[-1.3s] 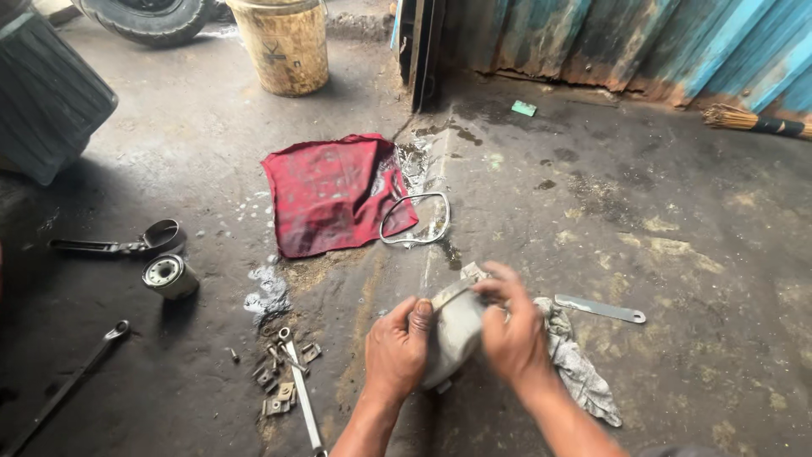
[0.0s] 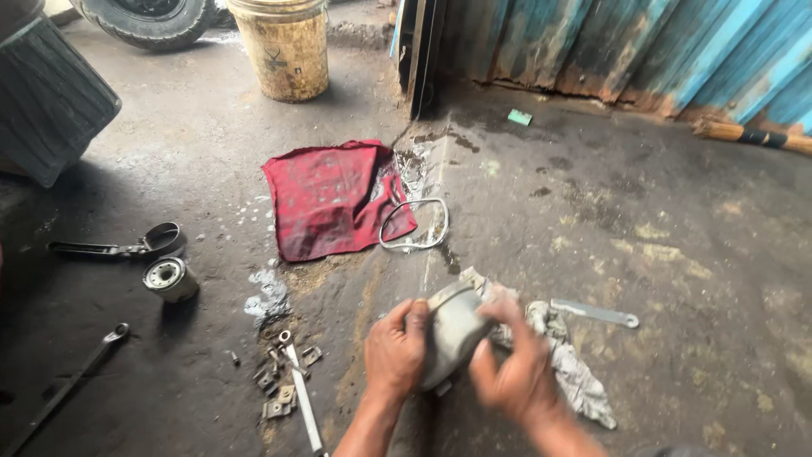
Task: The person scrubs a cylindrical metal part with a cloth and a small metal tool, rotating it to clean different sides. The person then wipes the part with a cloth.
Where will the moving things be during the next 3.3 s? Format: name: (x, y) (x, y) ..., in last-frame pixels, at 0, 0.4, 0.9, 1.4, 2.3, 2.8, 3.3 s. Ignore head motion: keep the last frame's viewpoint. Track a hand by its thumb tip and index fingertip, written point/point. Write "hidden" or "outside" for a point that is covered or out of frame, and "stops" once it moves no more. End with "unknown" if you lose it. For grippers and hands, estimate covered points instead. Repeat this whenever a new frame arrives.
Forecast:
grey metal engine cover: (453, 333) (450, 334) (453, 334) (469, 350) (453, 328) stops
dirty grey-white rag: (565, 355) (565, 355) (541, 325) (592, 288) (519, 292) (417, 298) (425, 288)
left hand: (423, 302)/(422, 308) (422, 303)/(416, 306) (377, 296)/(413, 313) (413, 311)/(411, 318) (525, 367)/(525, 317) (392, 287)/(415, 298) (423, 275)/(416, 263)
right hand: (484, 351)/(488, 308) (489, 330)/(495, 296) (561, 312)/(560, 301) (668, 239)/(642, 230) (550, 256)/(523, 257) (445, 332)/(442, 284) (454, 312)/(480, 223)

